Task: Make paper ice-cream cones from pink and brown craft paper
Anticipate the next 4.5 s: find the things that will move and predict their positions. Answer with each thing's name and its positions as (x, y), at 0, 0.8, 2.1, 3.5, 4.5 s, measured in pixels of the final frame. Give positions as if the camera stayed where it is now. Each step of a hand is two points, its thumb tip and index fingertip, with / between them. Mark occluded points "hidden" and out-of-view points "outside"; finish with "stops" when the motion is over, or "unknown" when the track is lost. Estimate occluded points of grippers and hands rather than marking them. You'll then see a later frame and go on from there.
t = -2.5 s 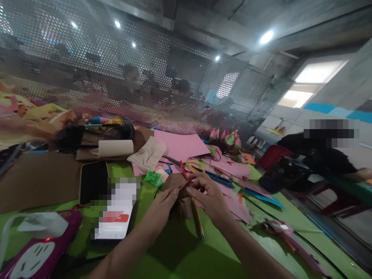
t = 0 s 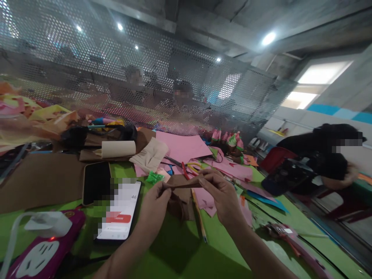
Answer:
folded brown paper piece: (183, 183) (189, 186) (185, 193) (188, 197) (192, 185)
left hand: (172, 188)/(174, 192) (177, 190)/(181, 188) (183, 185)/(190, 198) (186, 190)/(188, 193) (185, 193)/(184, 198)
right hand: (200, 178)/(196, 181) (201, 178)/(200, 181) (193, 187)/(196, 195) (193, 183)/(188, 195) (204, 175)/(201, 183)

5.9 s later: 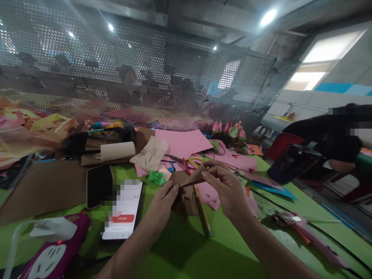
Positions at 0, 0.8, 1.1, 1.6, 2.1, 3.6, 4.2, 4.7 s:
left hand: (181, 185)/(182, 188) (185, 187)/(188, 197) (183, 185)/(186, 191) (184, 188)/(186, 191) (186, 188)/(186, 193) (184, 191)/(183, 200) (185, 192)/(184, 202) (187, 190)/(188, 198)
right hand: (203, 172)/(204, 178) (198, 178)/(199, 185) (207, 170)/(200, 177) (195, 182)/(200, 187) (206, 172)/(205, 176) (202, 173)/(201, 176) (202, 177)/(204, 179) (202, 176)/(205, 179)

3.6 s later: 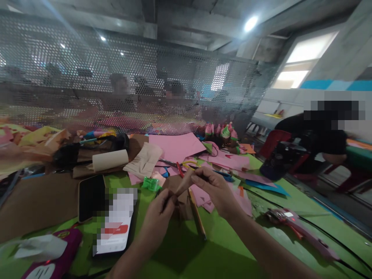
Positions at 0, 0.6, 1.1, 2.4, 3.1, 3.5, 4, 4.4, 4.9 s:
left hand: (176, 196)/(176, 205) (177, 196)/(176, 206) (179, 195)/(180, 202) (171, 196)/(175, 201) (176, 199)/(181, 200) (183, 199)/(189, 195) (181, 197)/(184, 189) (181, 196)/(184, 198) (180, 196)/(182, 198)
right hand: (192, 176)/(192, 179) (190, 180)/(193, 183) (192, 179)/(194, 182) (192, 178)/(194, 181) (186, 185)/(187, 189) (182, 196)/(184, 196) (187, 190)/(190, 191) (188, 187)/(191, 191) (186, 186)/(190, 191)

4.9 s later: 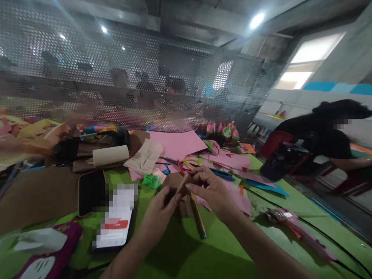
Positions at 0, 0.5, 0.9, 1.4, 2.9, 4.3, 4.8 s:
left hand: (182, 194)/(183, 196) (183, 197)/(180, 204) (181, 198)/(178, 207) (179, 192)/(179, 197) (183, 197)/(182, 203) (181, 197)/(181, 201) (182, 197)/(180, 199)
right hand: (188, 184)/(192, 188) (182, 192)/(181, 179) (182, 186)/(183, 185) (183, 182)/(181, 187) (181, 186)/(182, 184) (183, 184)/(184, 181) (184, 187)/(185, 172)

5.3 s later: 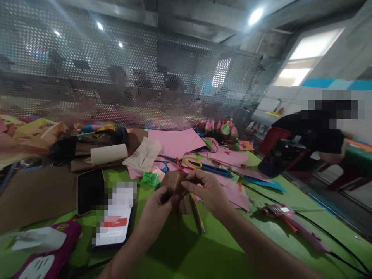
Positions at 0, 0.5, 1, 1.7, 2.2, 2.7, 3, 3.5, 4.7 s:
folded brown paper piece: (180, 184) (178, 184) (183, 184) (186, 182) (177, 185) (163, 185) (174, 195) (186, 223) (189, 246)
left hand: (181, 195)/(181, 197) (183, 194)/(180, 196) (178, 190)/(180, 196) (182, 200)/(179, 201) (182, 194)/(179, 192) (173, 187)/(169, 187) (171, 199)/(166, 205) (172, 246)/(171, 234) (177, 272)/(188, 250)
right hand: (182, 182)/(186, 185) (180, 187)/(186, 189) (187, 177)/(190, 180) (189, 173)/(193, 177) (181, 186)/(180, 178) (179, 191)/(181, 195) (194, 200)/(198, 206) (209, 226)/(212, 234) (207, 247)/(212, 255)

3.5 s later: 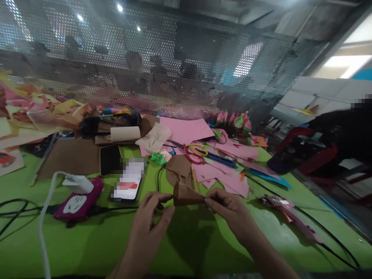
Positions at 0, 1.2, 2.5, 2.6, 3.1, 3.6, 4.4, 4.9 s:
folded brown paper piece: (186, 195) (186, 212) (187, 219) (187, 218) (190, 212) stops
pink hot glue gun: (287, 212) (287, 212) (287, 212) (287, 212) (287, 212) (287, 214) (283, 206) (241, 210)
left hand: (172, 205)/(172, 198) (174, 226)/(185, 213) (168, 247)/(184, 230) (168, 249)/(185, 232) (179, 246)/(191, 223) (183, 247)/(191, 227) stops
right hand: (205, 198)/(207, 205) (202, 216)/(205, 222) (219, 216)/(204, 208) (208, 214)/(194, 205) (252, 198)/(245, 185) (287, 222)/(288, 209) (283, 216)/(268, 214) (246, 221)/(238, 223)

